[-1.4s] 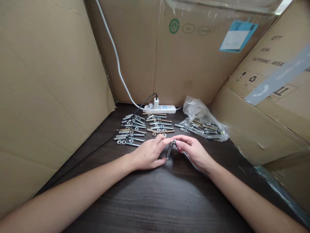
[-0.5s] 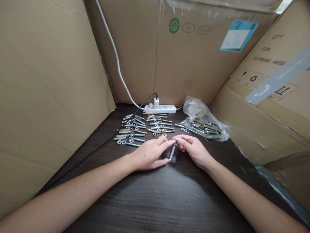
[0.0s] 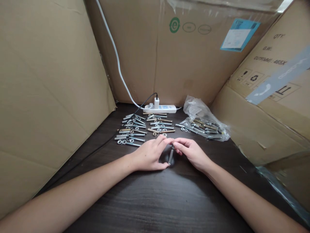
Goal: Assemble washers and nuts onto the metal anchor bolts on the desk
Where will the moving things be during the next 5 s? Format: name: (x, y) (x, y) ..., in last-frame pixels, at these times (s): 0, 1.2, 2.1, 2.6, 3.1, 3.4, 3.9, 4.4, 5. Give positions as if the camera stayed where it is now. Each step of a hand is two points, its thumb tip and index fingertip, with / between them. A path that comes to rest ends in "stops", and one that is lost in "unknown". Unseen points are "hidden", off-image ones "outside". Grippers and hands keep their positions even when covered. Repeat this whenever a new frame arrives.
silver anchor bolt with nut: (171, 155) (170, 156) (169, 157) (171, 154) (176, 147) (177, 150) stops
left hand: (167, 164)/(175, 142) (166, 163)/(175, 146) (165, 166)/(175, 147) (166, 162)/(177, 143) (172, 156)/(181, 136) (172, 159)/(181, 139) (172, 159)/(182, 137) (172, 159)/(180, 140) (173, 160)/(181, 141)
right hand: (173, 144)/(169, 146) (173, 148)/(169, 147) (173, 148)/(172, 148) (174, 146)/(170, 145) (180, 138)/(175, 137) (179, 140)/(175, 140) (180, 140)/(176, 139) (179, 142)/(178, 140) (180, 140)/(179, 140)

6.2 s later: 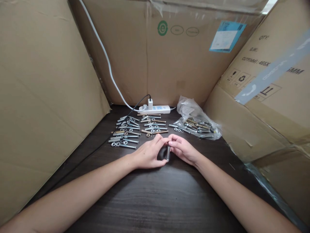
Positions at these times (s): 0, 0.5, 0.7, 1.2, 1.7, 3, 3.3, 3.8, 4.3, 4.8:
left hand: (165, 161)/(172, 142) (165, 161)/(172, 141) (165, 160)/(172, 139) (163, 159)/(171, 138) (167, 161)/(171, 138) (169, 165)/(172, 141) (169, 165)/(173, 139) (169, 166)/(173, 140) stops

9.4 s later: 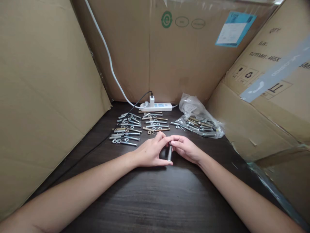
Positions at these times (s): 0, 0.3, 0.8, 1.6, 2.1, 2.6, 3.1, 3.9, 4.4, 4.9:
silver anchor bolt with nut: (170, 152) (170, 153) (170, 152) (168, 143) (202, 125) hidden hidden hidden hidden hidden
brass anchor sleeve: (146, 128) (146, 128) (146, 128) (146, 128) (146, 128) (146, 128) hidden hidden hidden (158, 132)
left hand: (171, 165)/(174, 140) (170, 165)/(174, 142) (171, 164)/(175, 140) (168, 152)/(168, 132) (165, 147)/(168, 138) (165, 149)/(169, 141) (157, 138)/(160, 139) (147, 131)/(148, 130) (150, 132)/(149, 133) (154, 133)/(153, 132)
right hand: (171, 144)/(169, 144) (169, 144)/(173, 145) (172, 144)/(167, 143) (168, 144)/(169, 143) (197, 124)/(196, 122) (197, 124)/(194, 122) (190, 128)/(187, 128) (174, 132)/(170, 129) (172, 133)/(169, 132) (171, 135)/(166, 133)

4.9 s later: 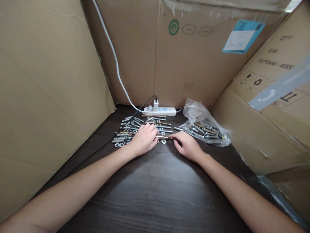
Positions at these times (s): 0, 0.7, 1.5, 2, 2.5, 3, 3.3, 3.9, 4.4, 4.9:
brass threaded bolt: (165, 138) (170, 143) (173, 144) (174, 143) stops
brass anchor sleeve: (161, 137) (174, 145) (176, 146) (178, 144) stops
left hand: (157, 138)/(156, 137) (164, 142)/(163, 138) (163, 142)/(164, 142) (159, 144)/(160, 141) (162, 144)/(159, 143) (162, 144)/(160, 144) (161, 141)/(158, 142) (158, 140)/(156, 141) (161, 144)/(164, 142) (164, 147)/(162, 144)
right hand: (175, 141)/(169, 139) (169, 146)/(167, 144) (170, 147)/(166, 143) (171, 144)/(169, 143) stops

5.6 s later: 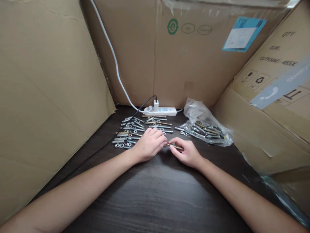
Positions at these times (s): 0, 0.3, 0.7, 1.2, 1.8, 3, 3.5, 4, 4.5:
silver flat washer: (166, 144) (166, 144) (168, 148) (170, 146) (170, 146) (169, 147) (169, 148) (170, 149) (172, 146)
small dark spring washer: hidden hidden hidden (157, 144) hidden (166, 146) (168, 148) (169, 148) (171, 146)
left hand: (165, 143)/(164, 144) (165, 144)/(164, 145) (167, 149)/(166, 148) (158, 146)/(159, 142) (159, 141)/(157, 142) (166, 148)/(165, 147) (167, 150)/(165, 148) (165, 145)/(161, 144) (159, 143)/(157, 142)

